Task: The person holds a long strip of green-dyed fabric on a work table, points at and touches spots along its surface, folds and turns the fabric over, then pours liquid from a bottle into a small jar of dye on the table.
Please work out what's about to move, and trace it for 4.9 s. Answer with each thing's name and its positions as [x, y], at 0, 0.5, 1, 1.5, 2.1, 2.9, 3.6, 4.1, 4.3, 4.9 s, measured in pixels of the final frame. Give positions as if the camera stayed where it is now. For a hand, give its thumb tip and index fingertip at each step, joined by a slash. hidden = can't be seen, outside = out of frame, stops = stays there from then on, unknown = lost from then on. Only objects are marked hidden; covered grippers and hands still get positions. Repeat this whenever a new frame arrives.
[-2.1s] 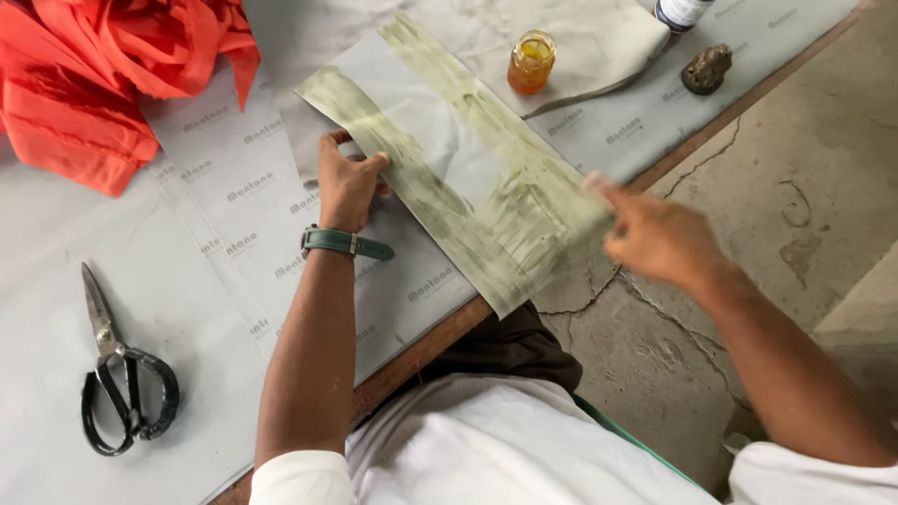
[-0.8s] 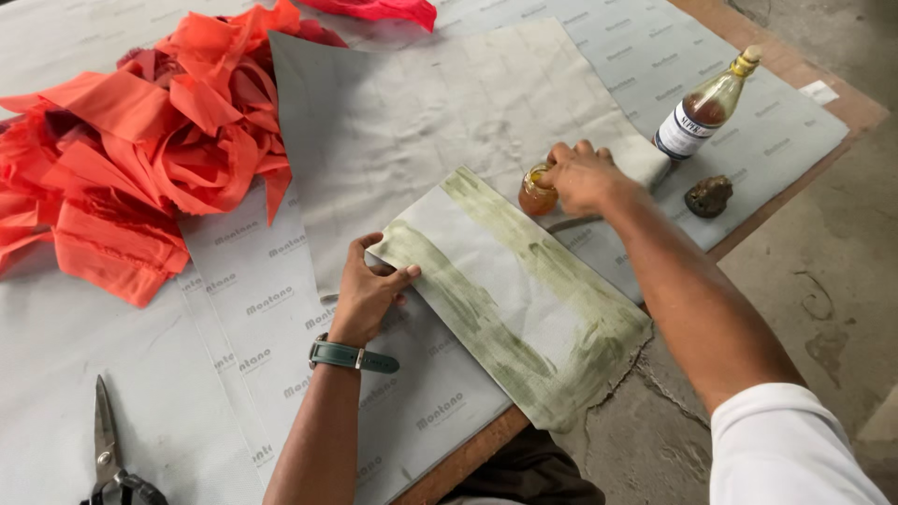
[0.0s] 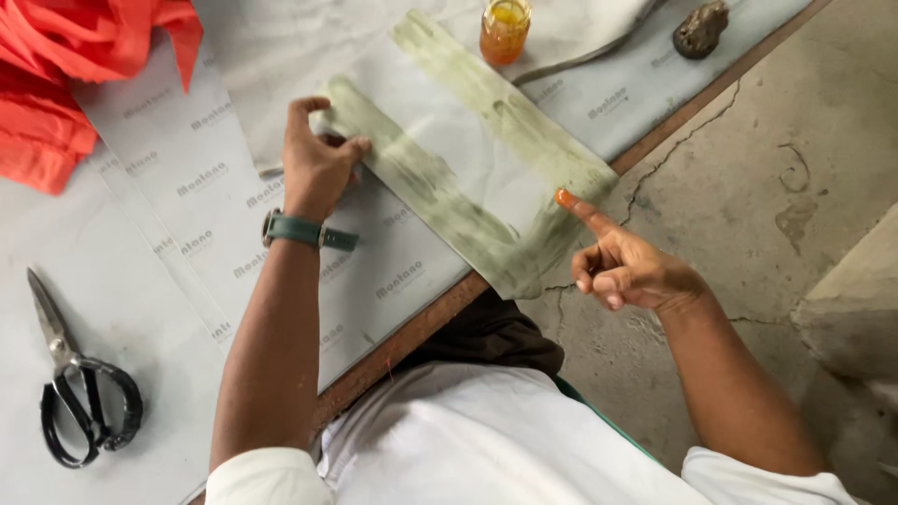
left hand: [364, 136]/[325, 102] [354, 118]/[306, 88] [358, 132]/[313, 100] [356, 129]/[312, 100] [355, 132]/[309, 96] [351, 129]/[306, 97] [350, 128]/[305, 96] [350, 120]/[308, 90] [352, 130]/[308, 92] [343, 105]/[297, 87]
right hand: [600, 283]/[562, 200] [548, 300]/[512, 209] [537, 257]/[518, 169] [535, 260]/[510, 164] [529, 235]/[474, 189] [583, 257]/[541, 184] [562, 183]/[507, 149] [548, 269]/[514, 191] [524, 243]/[466, 173] [557, 226]/[490, 192]

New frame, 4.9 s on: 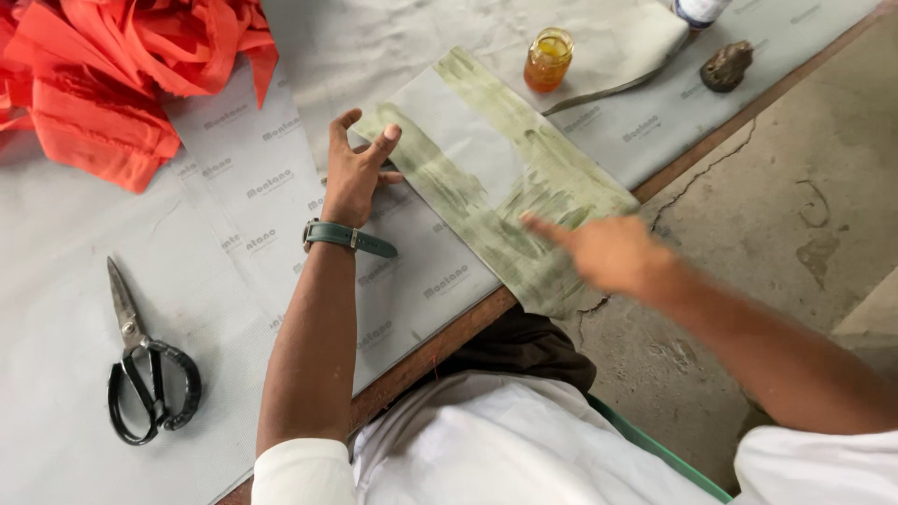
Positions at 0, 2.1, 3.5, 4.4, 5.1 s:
long green-stained fabric strip: [502, 188] hidden [396, 115] [414, 130] [415, 121]
left hand: [399, 130]/[357, 113] [299, 185]/[232, 147] outside [493, 231]/[477, 206] [411, 172]/[346, 143]

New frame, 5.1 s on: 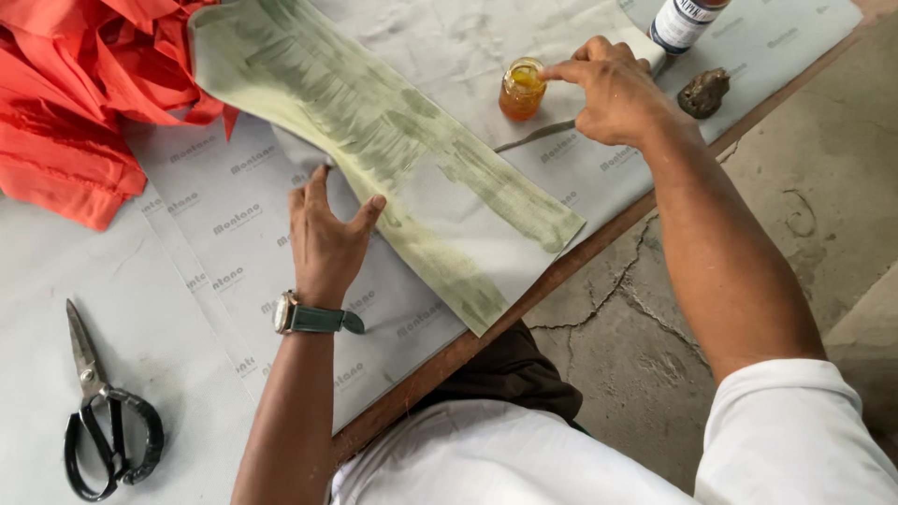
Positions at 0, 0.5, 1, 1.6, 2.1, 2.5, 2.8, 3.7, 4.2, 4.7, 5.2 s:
left hand: [382, 200]/[315, 171] [393, 212]/[340, 153] [387, 212]/[347, 164] [386, 222]/[347, 181] [387, 220]/[349, 184] [388, 218]/[345, 182] stops
right hand: [599, 112]/[543, 85] [596, 309]/[561, 219] [602, 250]/[578, 148] [620, 189]/[583, 107] [602, 317]/[557, 221] [667, 241]/[590, 97] [590, 317]/[553, 247] [516, 351]/[491, 255] [529, 336]/[473, 267] [543, 312]/[485, 273] [587, 324]/[551, 247]

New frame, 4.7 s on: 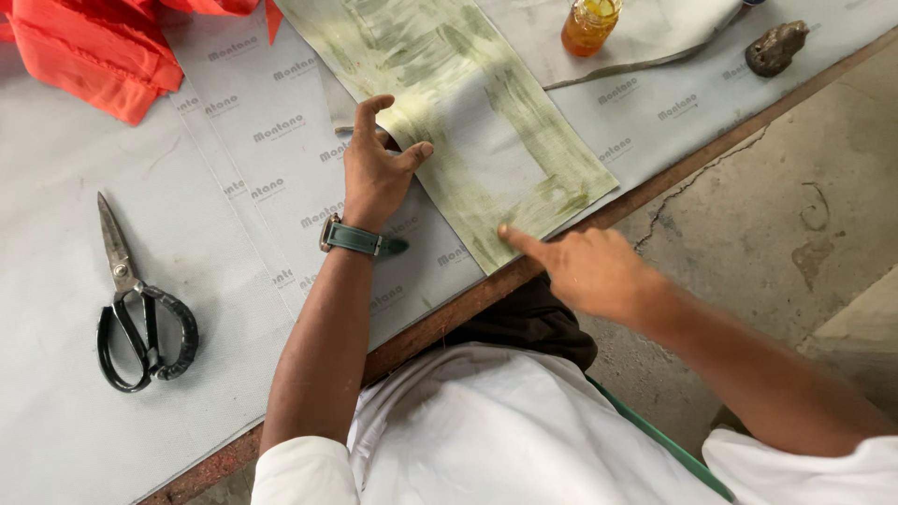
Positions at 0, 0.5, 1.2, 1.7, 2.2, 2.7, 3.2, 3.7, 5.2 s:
long green-stained fabric strip: [432, 63] [433, 66] [425, 69] [427, 71] [432, 75] [433, 70] [440, 72] [434, 68] [461, 97]
left hand: [431, 148]/[387, 100] [424, 149]/[384, 104] [425, 152]/[389, 105] [424, 149]/[390, 103] [420, 150]/[386, 105] [419, 159]/[387, 112] [428, 161]/[397, 111] [430, 160]/[400, 106] [462, 190]/[425, 117]
right hand: [579, 260]/[522, 217] [617, 279]/[589, 199] [564, 259]/[507, 197] [578, 273]/[512, 219] [586, 250]/[534, 196] [577, 226]/[551, 196] [589, 234]/[547, 177] [552, 246]/[505, 209] [670, 136]/[650, 56]

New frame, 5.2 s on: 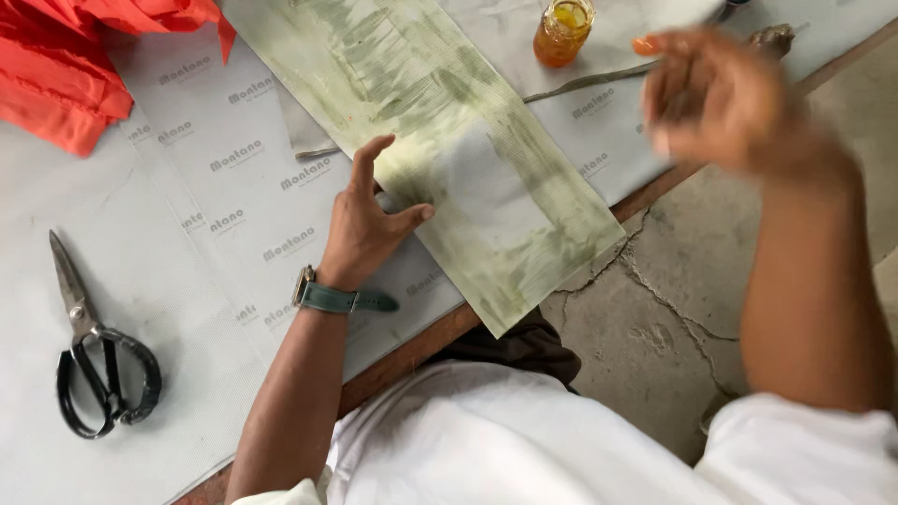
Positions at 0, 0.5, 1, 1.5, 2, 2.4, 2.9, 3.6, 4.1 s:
long green-stained fabric strip: [428, 112] [429, 109] [423, 110] [426, 111] [430, 112] [427, 110] [430, 113] [433, 113] [437, 135]
left hand: [435, 208]/[391, 135] [429, 208]/[387, 139] [432, 211]/[391, 140] [431, 211]/[392, 139] [432, 212]/[393, 141] [434, 211]/[392, 141] [433, 212]/[393, 142] [428, 216]/[391, 146] [451, 247]/[410, 151]
right hand: [644, 156]/[620, 73] [537, 334]/[512, 234] [534, 310]/[495, 212] [540, 288]/[485, 207] [567, 303]/[525, 219] [549, 278]/[491, 215] [549, 251]/[488, 209] [576, 237]/[527, 180] [602, 55]/[608, 20]

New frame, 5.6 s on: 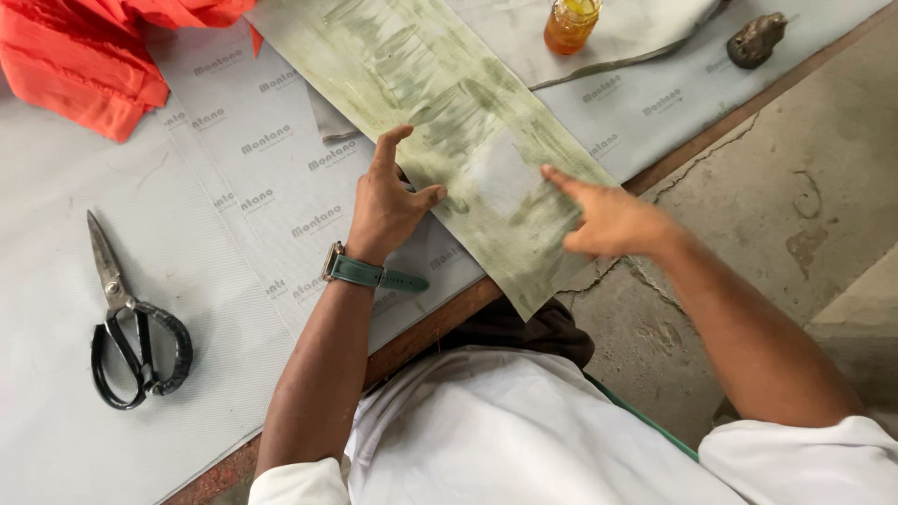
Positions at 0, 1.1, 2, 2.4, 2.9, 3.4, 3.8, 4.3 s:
long green-stained fabric strip: [449, 112] [454, 132] [447, 126] [447, 121] [448, 125] [452, 132] [448, 137] [440, 140]
left hand: [443, 193]/[407, 127] [444, 188]/[403, 134] [435, 204]/[410, 144] [436, 201]/[412, 142] [439, 199]/[410, 142] [447, 214]/[422, 146] [425, 178]/[389, 139] [424, 195]/[400, 150]
right hand: [561, 258]/[530, 172] [653, 55]/[604, 27] [563, 291]/[532, 198] [557, 295]/[511, 205] [594, 274]/[530, 226] [602, 111]/[592, 78] [609, 37]/[566, 21] [644, 151]/[611, 87]

